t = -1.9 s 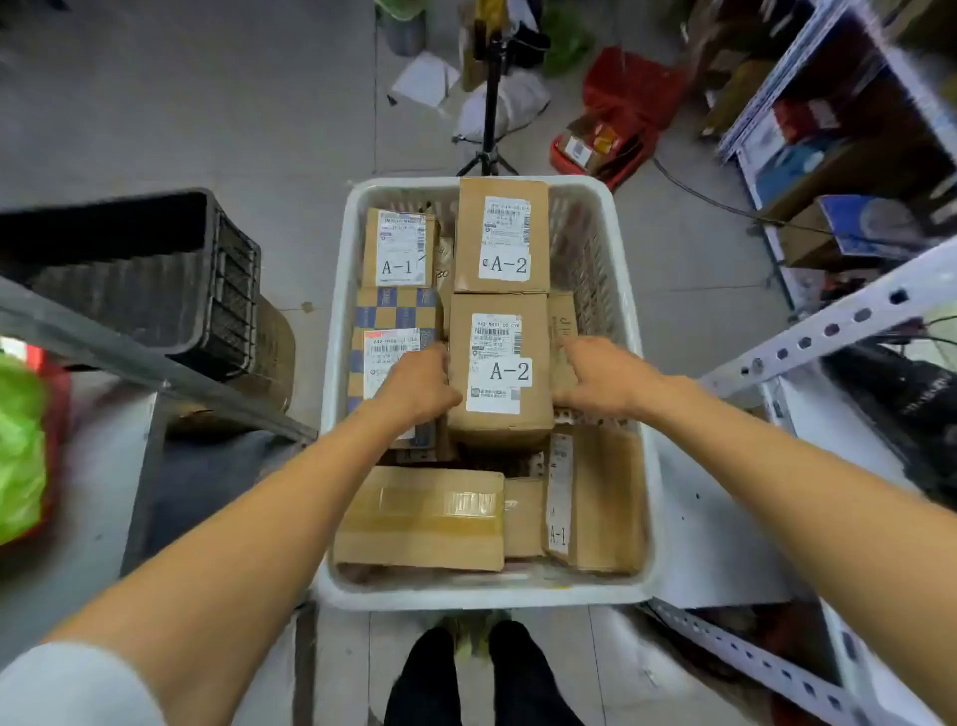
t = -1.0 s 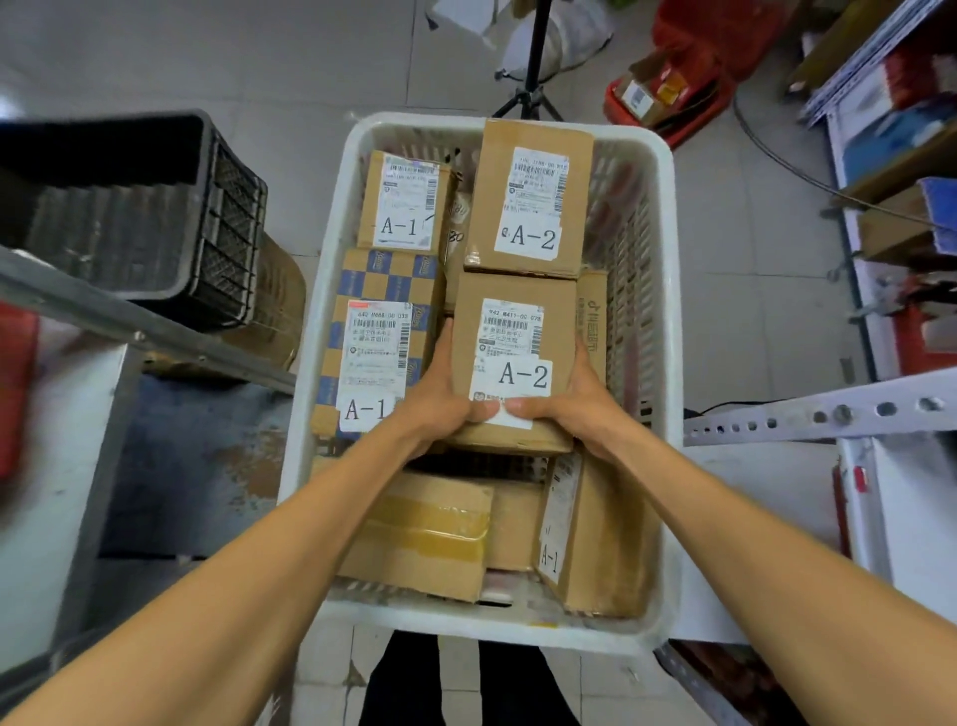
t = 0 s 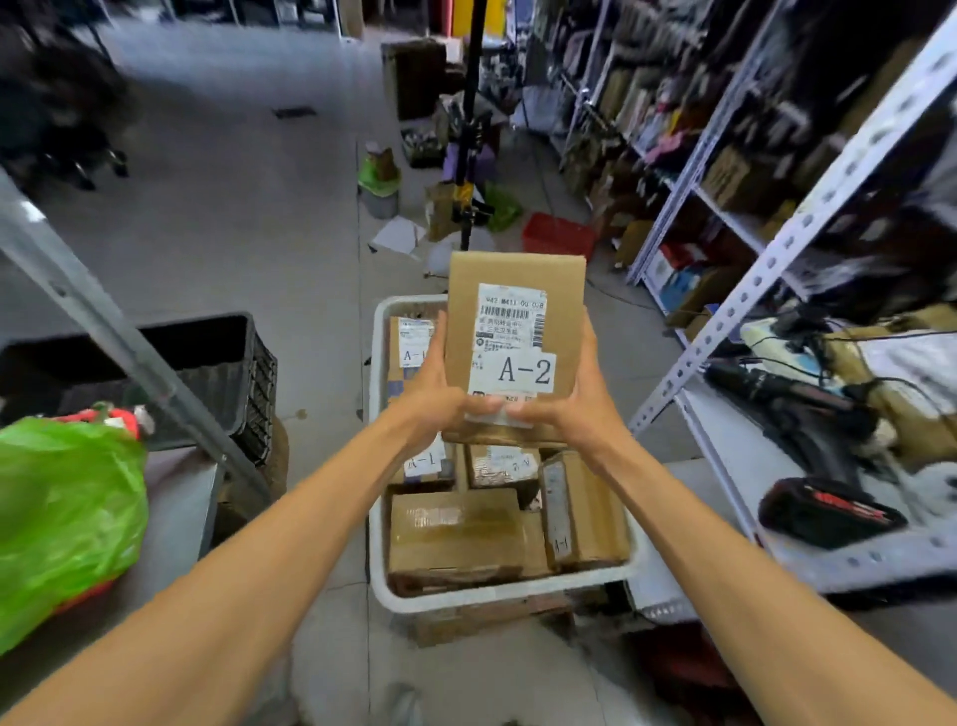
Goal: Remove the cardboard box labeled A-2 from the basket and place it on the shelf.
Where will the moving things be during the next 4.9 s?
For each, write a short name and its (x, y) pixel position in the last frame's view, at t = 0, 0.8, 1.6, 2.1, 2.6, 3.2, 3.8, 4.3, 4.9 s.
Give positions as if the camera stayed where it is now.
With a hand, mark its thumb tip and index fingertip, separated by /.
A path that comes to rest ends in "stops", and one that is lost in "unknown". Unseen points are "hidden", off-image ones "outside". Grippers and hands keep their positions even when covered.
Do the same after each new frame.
brown cardboard box labeled A-2: (514, 346) outside hidden hidden hidden hidden hidden hidden hidden
left hand: (499, 413)/(460, 316) outside/(894, 715) unknown
right hand: (513, 415)/(571, 308) outside unknown

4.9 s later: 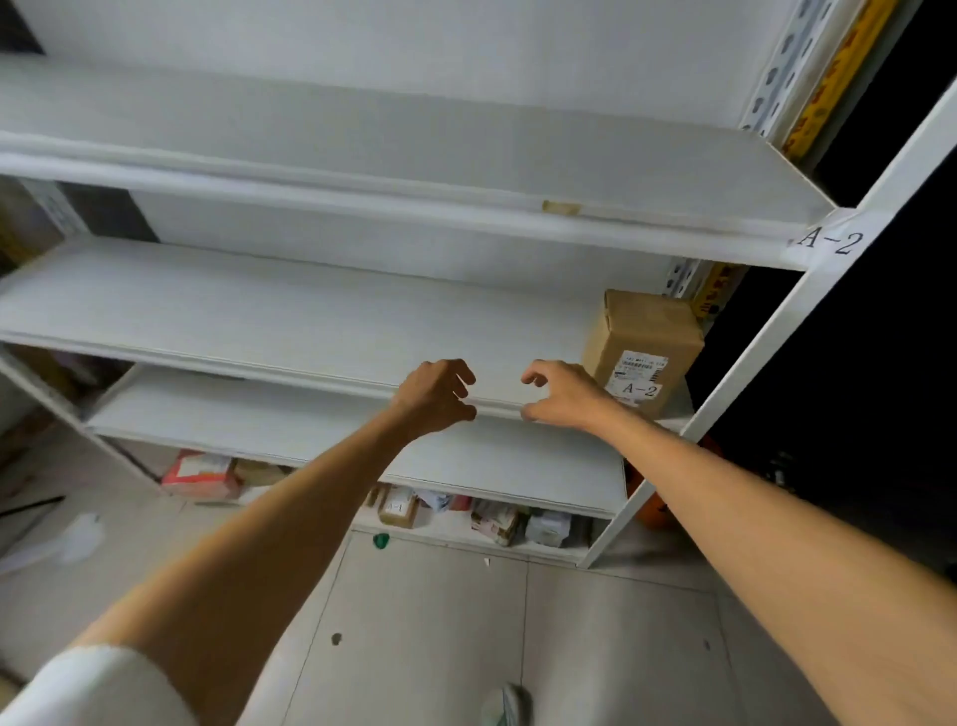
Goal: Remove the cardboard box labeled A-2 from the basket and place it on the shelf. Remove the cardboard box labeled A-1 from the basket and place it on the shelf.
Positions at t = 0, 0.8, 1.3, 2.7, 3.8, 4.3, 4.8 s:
left hand: (477, 412)/(472, 383) outside outside unknown
right hand: (523, 413)/(524, 379) outside outside unknown

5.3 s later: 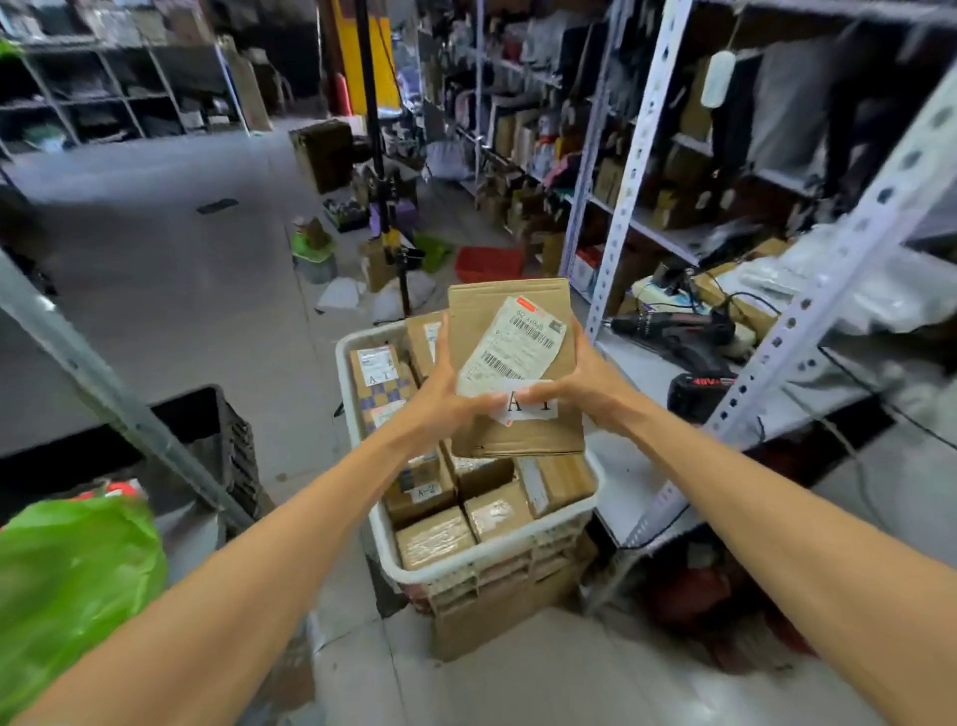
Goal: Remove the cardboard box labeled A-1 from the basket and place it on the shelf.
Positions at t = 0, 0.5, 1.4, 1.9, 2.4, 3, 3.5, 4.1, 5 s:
A-1 cardboard box with slanted shipping label: (513, 367) (700, 512) hidden hidden hidden hidden hidden hidden hidden
left hand: (510, 404)/(445, 315) (661, 544)/(627, 422) unknown
right hand: (514, 405)/(551, 318) (700, 568)/(753, 452) unknown

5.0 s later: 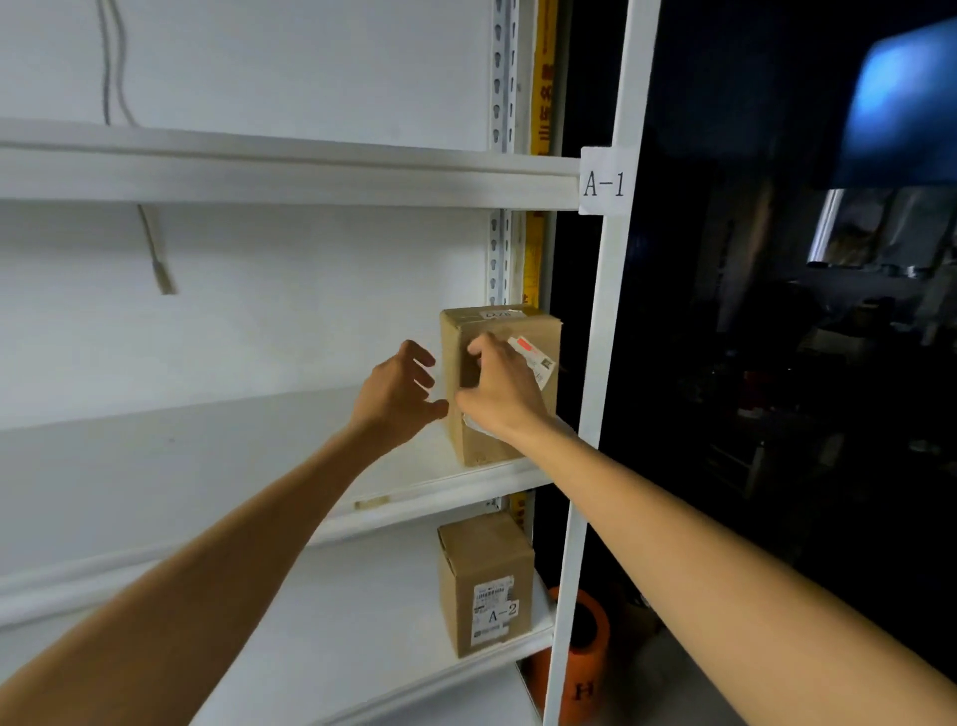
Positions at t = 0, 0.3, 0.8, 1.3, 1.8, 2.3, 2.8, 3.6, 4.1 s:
left hand: (449, 407)/(431, 365) (275, 483)/(273, 451) unknown
right hand: (460, 394)/(468, 357) (313, 470)/(307, 423) unknown

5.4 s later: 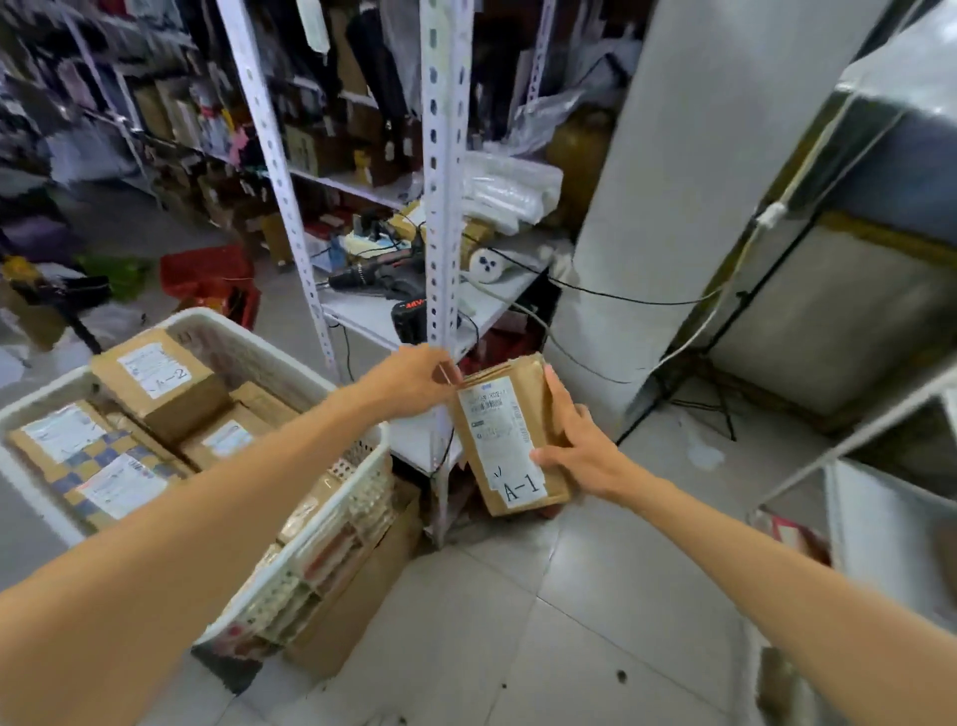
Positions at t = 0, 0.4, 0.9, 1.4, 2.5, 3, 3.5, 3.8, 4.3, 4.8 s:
narrow brown cardboard box labeled A-1: (511, 436) (821, 421) outside hidden hidden hidden hidden hidden hidden hidden
left hand: (455, 390)/(457, 385) (716, 390)/(728, 385) outside outside unknown
right hand: (529, 451)/(551, 363) (841, 451)/(940, 391) outside unknown

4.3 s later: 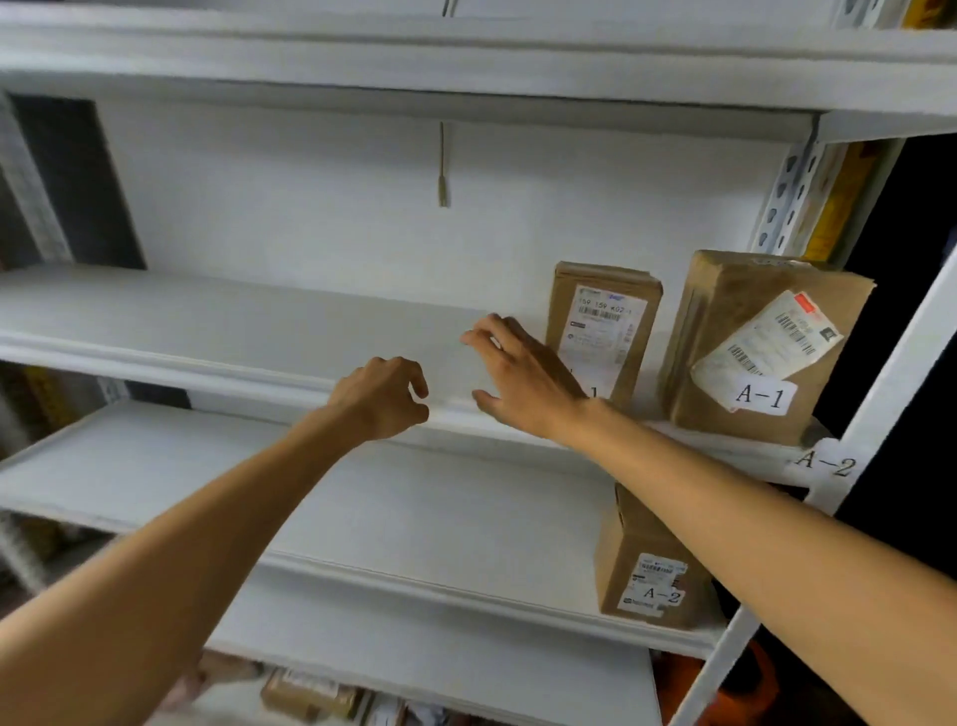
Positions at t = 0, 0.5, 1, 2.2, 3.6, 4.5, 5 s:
left hand: (420, 405)/(427, 395) outside unknown
right hand: (478, 400)/(471, 345) outside unknown

